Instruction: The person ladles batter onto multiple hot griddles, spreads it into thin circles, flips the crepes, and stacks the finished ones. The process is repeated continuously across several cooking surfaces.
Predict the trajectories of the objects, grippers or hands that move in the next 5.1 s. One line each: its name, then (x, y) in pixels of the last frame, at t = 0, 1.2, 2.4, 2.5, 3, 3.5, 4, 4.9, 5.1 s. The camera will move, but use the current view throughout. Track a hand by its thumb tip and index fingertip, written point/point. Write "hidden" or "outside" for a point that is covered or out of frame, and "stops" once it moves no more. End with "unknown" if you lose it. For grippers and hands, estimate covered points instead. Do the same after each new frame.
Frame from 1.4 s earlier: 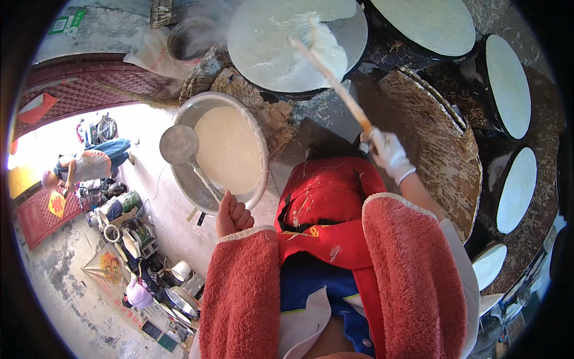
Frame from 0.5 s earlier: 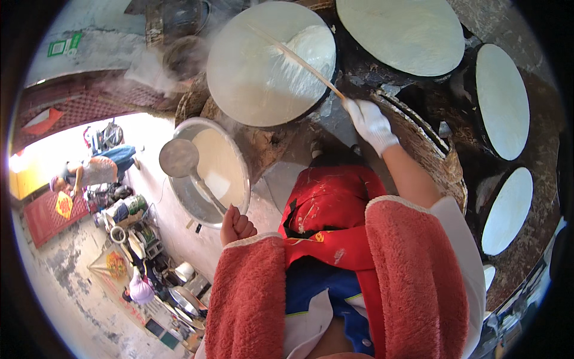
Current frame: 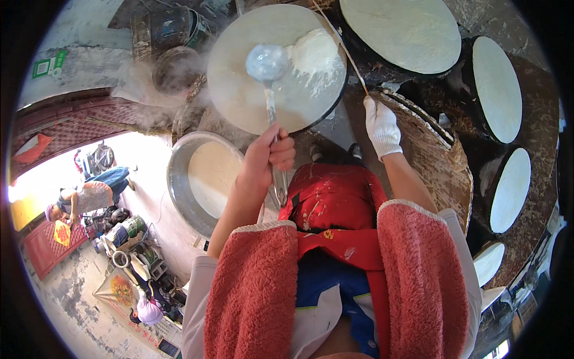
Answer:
metal ladle: (267, 66) (239, 74) (285, 31) (326, 25) (471, 186) (500, 233) (504, 244) (447, 318) (441, 326)
long wooden spreader stick: (343, 47) (323, 90) (436, 89) (448, 129) (453, 228) (495, 249) (509, 260) (281, 350) (279, 341)
thin round crepe: (488, 264) (488, 264) (488, 264) (488, 264) (488, 264) (488, 264) (489, 294) (326, 335) (324, 330)
left hand: (277, 124)/(277, 139) (218, 155)/(215, 172) (263, 170)/(257, 188) (287, 160)/(276, 178) (426, 204)/(416, 215) (480, 236)/(479, 244) (497, 239)/(498, 240) (455, 308)/(455, 311) (448, 318)/(449, 319)
right hand: (364, 100)/(365, 107) (352, 133)/(353, 133) (401, 134)/(399, 133) (409, 168)/(405, 167) (413, 242)/(410, 239) (468, 255)/(467, 261) (483, 269)/(481, 267) (297, 336)/(295, 333) (295, 325)/(293, 321)

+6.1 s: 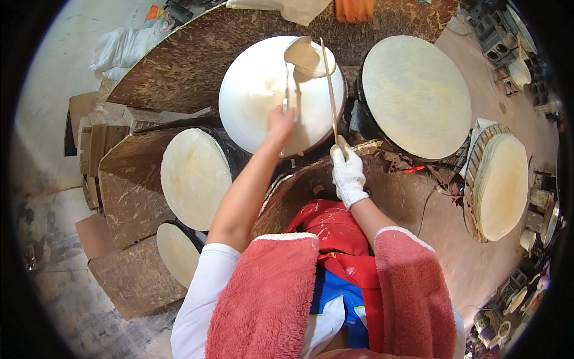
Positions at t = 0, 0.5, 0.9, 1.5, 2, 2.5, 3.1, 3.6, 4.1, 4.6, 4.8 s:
metal ladle: (298, 56) (155, 46) (144, 107) (128, 179) (136, 196) (155, 227) (150, 218) (143, 244) (144, 237) (143, 224) (145, 221)
long wooden spreader stick: (330, 90) (308, 66) (275, 76) (295, 55) (267, 58) (252, 80) (298, 156) (262, 130) (268, 123) (287, 132) (309, 115)
left hand: (290, 106)/(286, 111) (181, 106)/(179, 123) (168, 164)/(168, 176) (168, 215)/(174, 226) (182, 230)/(189, 242) (204, 255)/(212, 265) (191, 253)/(195, 263) (179, 271)/(184, 280) (177, 265)/(182, 274) (178, 257)/(182, 268) (182, 255)/(186, 267)
right hand: (335, 147)/(338, 138) (314, 118)/(320, 112) (295, 124)/(302, 113) (326, 89)/(329, 80) (309, 79)/(308, 72) (303, 78)/(301, 72) (340, 198)/(343, 192) (270, 174)/(269, 180) (279, 164)/(275, 170) (305, 176)/(297, 183) (318, 163)/(306, 173)

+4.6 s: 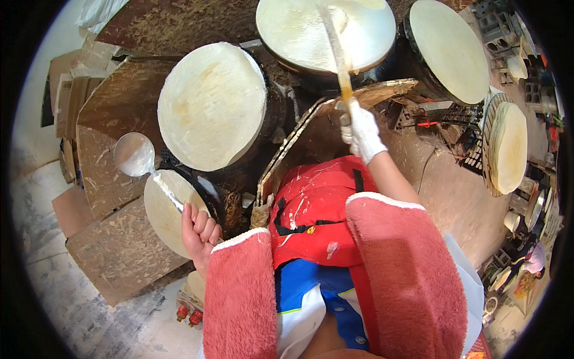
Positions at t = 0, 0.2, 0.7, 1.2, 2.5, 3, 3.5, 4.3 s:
metal ladle: (135, 156) (142, 146) (179, 106) (212, 69) (318, 5) (310, 4) (276, 2) (252, 167)
long wooden spreader stick: (336, 52) (364, 38) (375, 34) (382, 38) (351, 25) (333, 32) (322, 54) (307, 56)
left hand: (184, 204)/(191, 218) (193, 198)/(201, 214) (231, 175)/(240, 194) (264, 150)/(273, 171) (324, 50)/(329, 60) (331, 42)/(330, 51) (294, 71)/(300, 83) (305, 218)/(319, 228)
right hand: (352, 99)/(339, 109) (368, 86)/(353, 96) (394, 82)/(383, 96) (415, 82)/(406, 99) (382, 70)/(380, 75) (364, 80)/(357, 96) (381, 85)/(380, 82) (331, 97)/(331, 96)

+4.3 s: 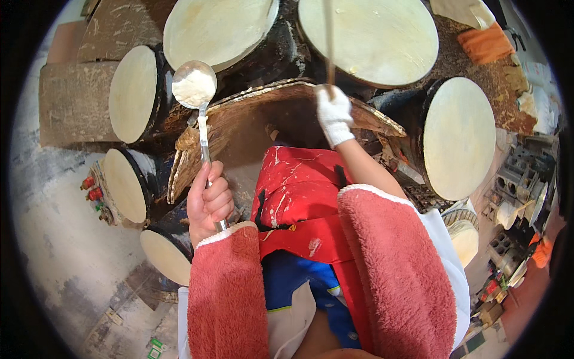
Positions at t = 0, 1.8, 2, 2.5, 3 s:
metal ladle: (195, 88) (84, 126) (119, 124) (178, 78) (387, 137)
long wooden spreader stick: (329, 40) (172, 78) (198, 9) (557, 137) (444, 316)
thin round crepe: (220, 29) (221, 21) (216, 3) (455, 48) (458, 261)
left hand: (205, 162)/(207, 178) (111, 178)/(114, 190) (125, 172)/(125, 183) (161, 161)/(158, 178) (314, 182)/(303, 201)
right hand: (319, 87)/(321, 87) (215, 61)/(221, 57) outside (538, 118)/(535, 116) (433, 298)/(432, 295)

